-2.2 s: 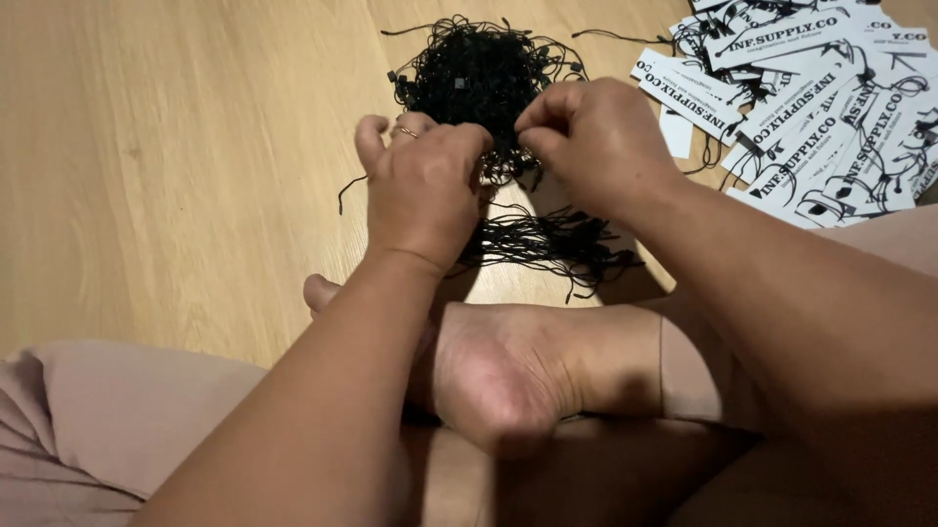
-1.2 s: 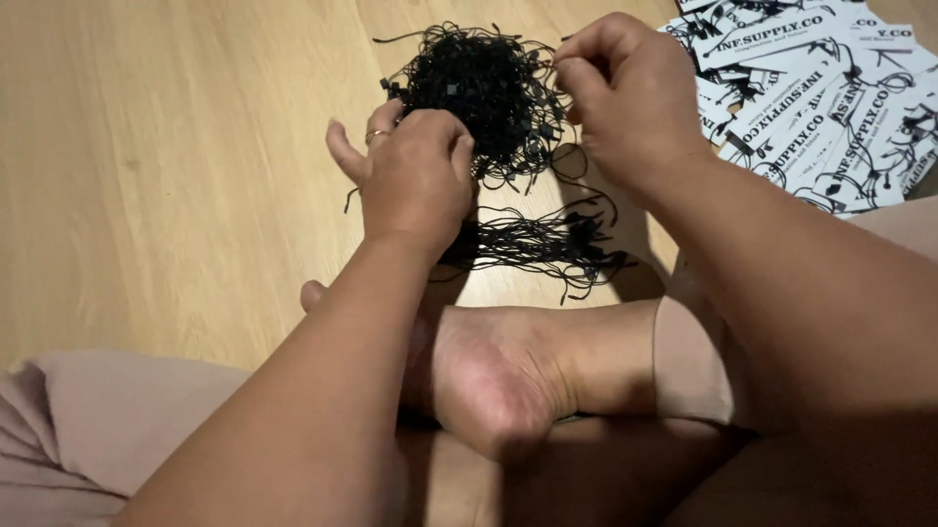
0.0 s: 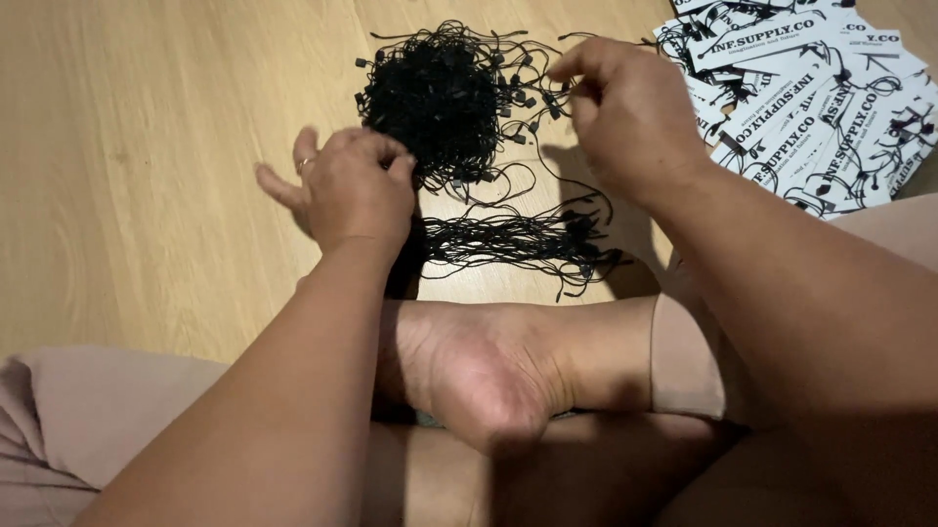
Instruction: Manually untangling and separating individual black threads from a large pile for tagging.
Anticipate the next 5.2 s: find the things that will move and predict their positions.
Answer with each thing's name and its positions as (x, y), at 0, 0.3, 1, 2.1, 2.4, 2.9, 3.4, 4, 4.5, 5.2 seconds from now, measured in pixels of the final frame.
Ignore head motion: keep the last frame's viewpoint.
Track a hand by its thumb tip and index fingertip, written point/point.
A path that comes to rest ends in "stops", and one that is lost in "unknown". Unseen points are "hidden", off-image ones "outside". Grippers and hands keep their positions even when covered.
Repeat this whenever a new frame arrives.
tangled pile of black threads: (435, 105) (434, 109) (439, 83) (437, 103) stops
single black tag thread: hidden hidden hidden hidden hidden hidden (526, 127) (477, 178) (488, 195) (529, 171)
left hand: (409, 165)/(411, 166) (363, 181)/(374, 167) (500, 158)/(490, 91) (391, 229)/(392, 227) (402, 261)/(401, 257) (425, 186)/(412, 192) (530, 131)/(531, 136) (376, 152)/(329, 146) (387, 197)/(377, 194) (531, 142)/(510, 126)
right hand: (585, 97)/(552, 76) (613, 65)/(587, 50) (553, 119)/(527, 94) (589, 199)/(590, 199) (600, 230)/(593, 228) (553, 185)/(553, 187) (523, 154)/(513, 146) (561, 164)/(555, 167) (605, 185)/(612, 191) (537, 181)/(532, 194)

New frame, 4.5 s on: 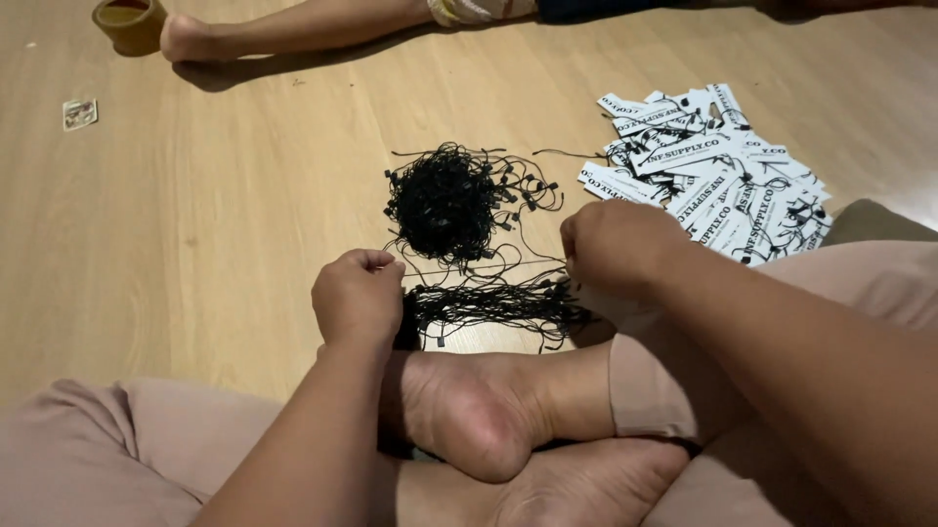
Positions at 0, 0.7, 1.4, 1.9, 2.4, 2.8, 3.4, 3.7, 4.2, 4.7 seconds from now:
bundle of straightened black threads: (491, 306) (491, 306) (491, 306) (495, 302) (488, 302) (482, 304) (480, 315) (480, 313) (504, 321) (504, 321)
single black tag thread: (481, 266) (511, 246) (505, 249) (498, 285) hidden hidden hidden hidden hidden hidden
left hand: (400, 270)/(392, 267) (511, 225)/(496, 214) (442, 267)/(454, 257) (431, 305)/(435, 309) (425, 307)/(410, 311) (455, 336)/(418, 298) (412, 320)/(419, 315) (420, 323)/(423, 311) (445, 266)/(418, 258) (486, 231)/(483, 230)
right hand: (572, 257)/(579, 262) (518, 254)/(515, 264) (563, 233)/(566, 251) (569, 278)/(563, 282) (542, 303)/(570, 286) (541, 344)/(528, 272) (553, 328)/(544, 312) (550, 335)/(542, 322) (533, 305)/(534, 295) (507, 255)/(490, 212)

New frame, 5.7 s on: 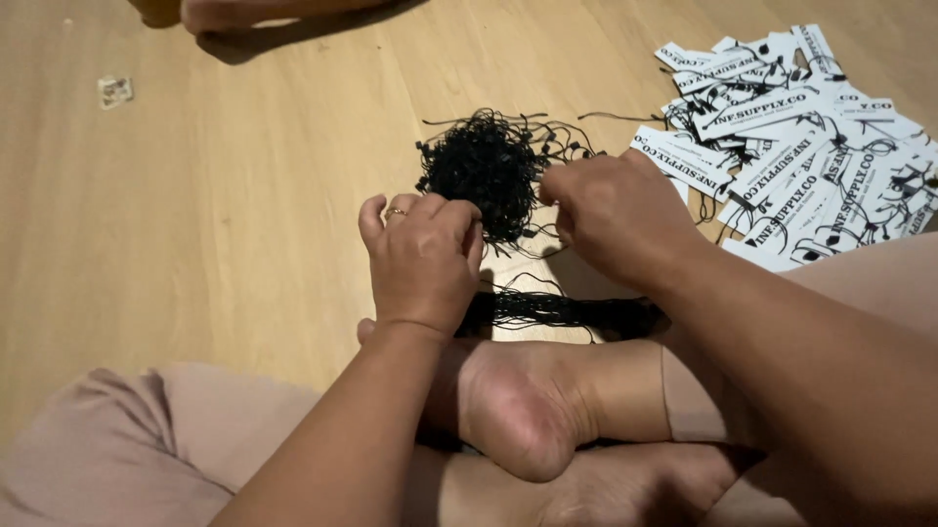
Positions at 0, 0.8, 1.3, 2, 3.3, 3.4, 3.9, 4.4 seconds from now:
single black tag thread: (516, 220) (529, 286) (533, 288) hidden hidden hidden hidden hidden
single black tag thread: hidden hidden hidden hidden hidden hidden (546, 166) (524, 200)
left hand: (470, 224)/(471, 221) (442, 296)/(452, 288) (431, 284)/(442, 291) (500, 270)/(483, 235) (525, 211)/(555, 153) (525, 213)/(554, 153) (495, 235)/(480, 205) (494, 229)/(489, 228)
right hand: (564, 198)/(557, 204) (636, 270)/(632, 282) (631, 267)/(637, 282) (571, 244)/(573, 247) (557, 217)/(549, 214) (556, 213)/(551, 219) (571, 165)/(563, 167) (563, 175)/(549, 172)

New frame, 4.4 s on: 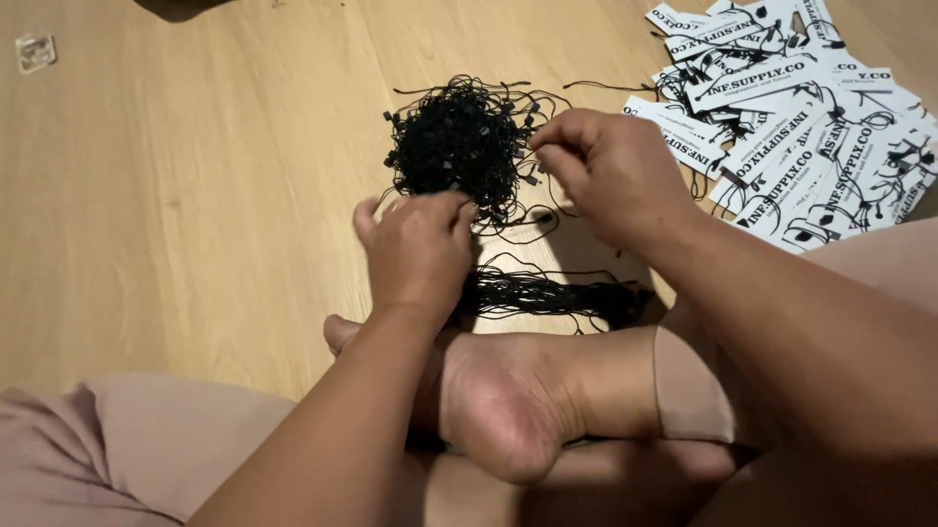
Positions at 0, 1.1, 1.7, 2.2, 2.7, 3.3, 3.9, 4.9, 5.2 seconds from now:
single black tag thread: (506, 176) (516, 201) (523, 182) (491, 241) (505, 271) hidden hidden hidden hidden
single black tag thread: hidden hidden hidden hidden hidden hidden (519, 187) (513, 169) (526, 158)
left hand: (473, 207)/(468, 205) (510, 195)/(515, 188) (479, 236)/(479, 233) (409, 272)/(412, 264) (402, 289)/(417, 295) (447, 238)/(464, 223) (502, 214)/(506, 182) (522, 224)/(492, 159) (484, 200)/(491, 195)
right hand: (549, 148)/(534, 144) (506, 180)/(510, 191) (570, 106)/(553, 123) (563, 214)/(549, 208) (595, 267)/(581, 278) (555, 220)/(555, 218) (536, 185)/(524, 189) (526, 159)/(517, 159) (566, 118)/(562, 111)

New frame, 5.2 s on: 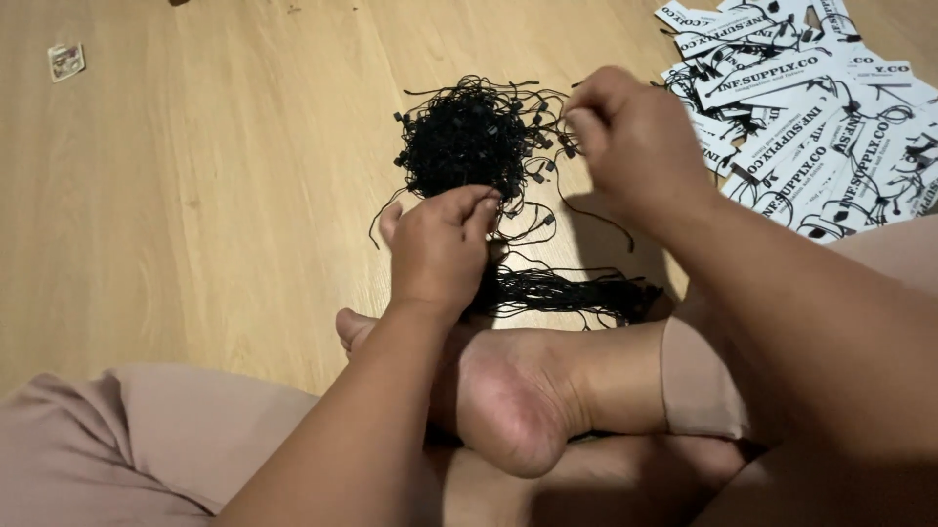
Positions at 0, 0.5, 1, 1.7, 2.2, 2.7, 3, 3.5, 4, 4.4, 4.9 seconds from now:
single black tag thread: (531, 158) (523, 244) (520, 269) hidden hidden hidden hidden hidden hidden hidden hidden
single black tag thread: hidden hidden hidden hidden (500, 241) (509, 255) (504, 248) (508, 244) (510, 262) (525, 272) hidden
left hand: (490, 201)/(497, 195) (431, 262)/(436, 269) (436, 252)/(436, 245) (457, 248)/(467, 263) (480, 248)/(479, 250) (503, 264)/(500, 260) (498, 265)/(497, 263) (496, 247)/(497, 244) (443, 257)/(458, 245) (422, 268)/(431, 278) (481, 252)/(471, 254)
right hand: (570, 118)/(566, 112) (622, 211)/(617, 212) (583, 241)/(598, 240) (556, 286)/(543, 279) (528, 259)/(521, 246) (526, 271)/(533, 265) (515, 261)/(522, 264) (515, 258)/(527, 259) (572, 236)/(566, 238) (627, 252)/(633, 261) (569, 262)/(587, 265)

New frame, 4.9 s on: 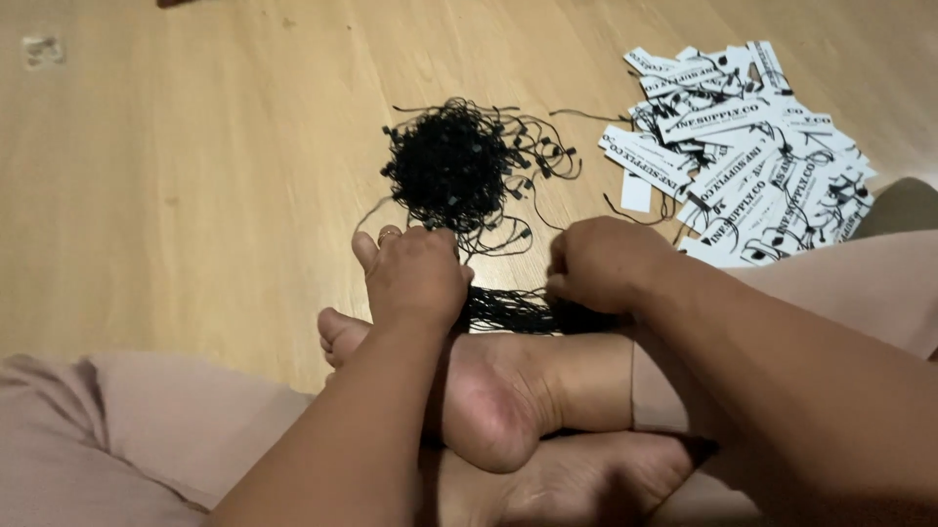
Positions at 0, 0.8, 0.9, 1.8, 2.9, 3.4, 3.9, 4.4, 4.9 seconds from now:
single black tag thread: hidden hidden hidden hidden hidden hidden (498, 213) (543, 162) (536, 150)
left hand: (460, 262)/(450, 265) (480, 254)/(470, 260) (451, 251)/(454, 240) (446, 268)/(450, 269) (493, 232)/(491, 241) (462, 233)/(478, 189) (478, 226)/(494, 200) (418, 233)/(436, 232) (460, 218)/(431, 170)
right hand: (543, 275)/(560, 278) (552, 172)/(549, 181) (578, 163)/(571, 172) (555, 263)/(568, 263) (494, 253)/(473, 231) (550, 179)/(530, 135) (493, 226)/(482, 215) (584, 148)/(571, 136) (553, 151)/(549, 138)

